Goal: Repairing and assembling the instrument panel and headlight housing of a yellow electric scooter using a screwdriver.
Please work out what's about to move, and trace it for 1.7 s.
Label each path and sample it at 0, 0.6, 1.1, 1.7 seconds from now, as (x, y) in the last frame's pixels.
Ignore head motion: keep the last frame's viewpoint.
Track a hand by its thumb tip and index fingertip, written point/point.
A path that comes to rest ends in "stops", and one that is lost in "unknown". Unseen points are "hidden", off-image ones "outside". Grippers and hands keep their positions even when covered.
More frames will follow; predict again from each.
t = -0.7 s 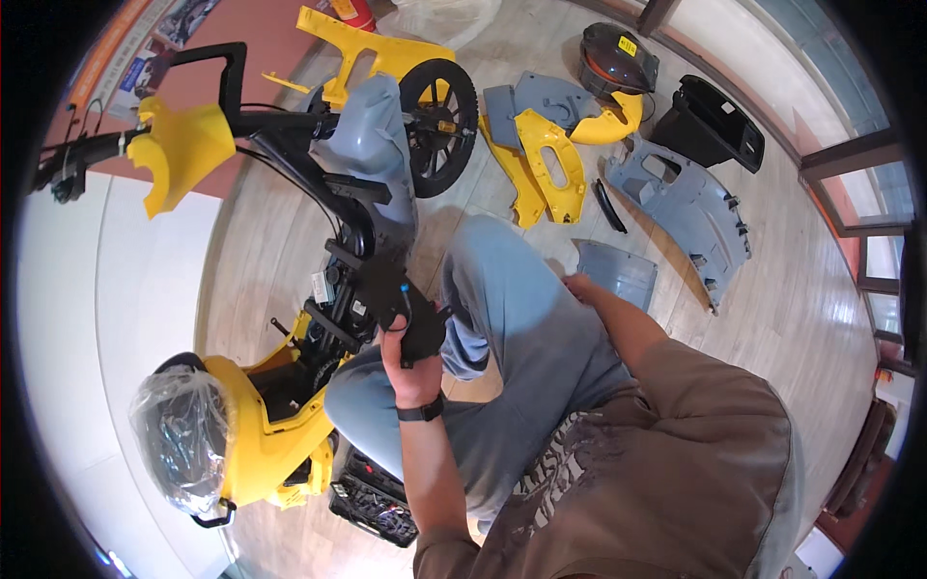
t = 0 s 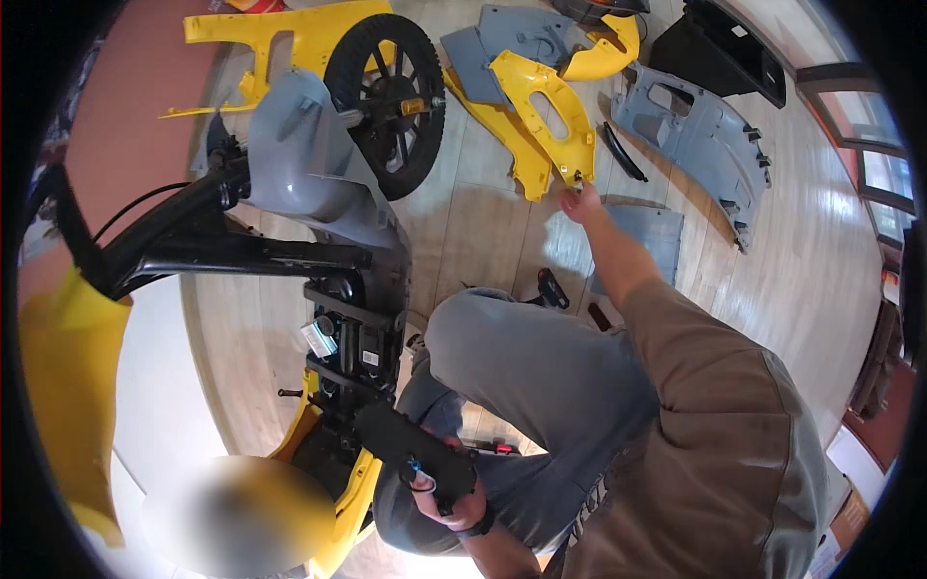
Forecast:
yellow plastic panel with oval cutout: (549, 117) (544, 131) (593, 118) (414, 383)
black instrument panel unit with wires: (417, 453) (417, 452) (430, 441) (483, 560)
left hand: (415, 479)/(408, 435) (416, 485)/(418, 432) (427, 475)/(422, 429) outside/(457, 552)
right hand: (583, 179)/(568, 186) (562, 188)/(560, 179) (613, 179)/(607, 168) (573, 233)/(550, 229)

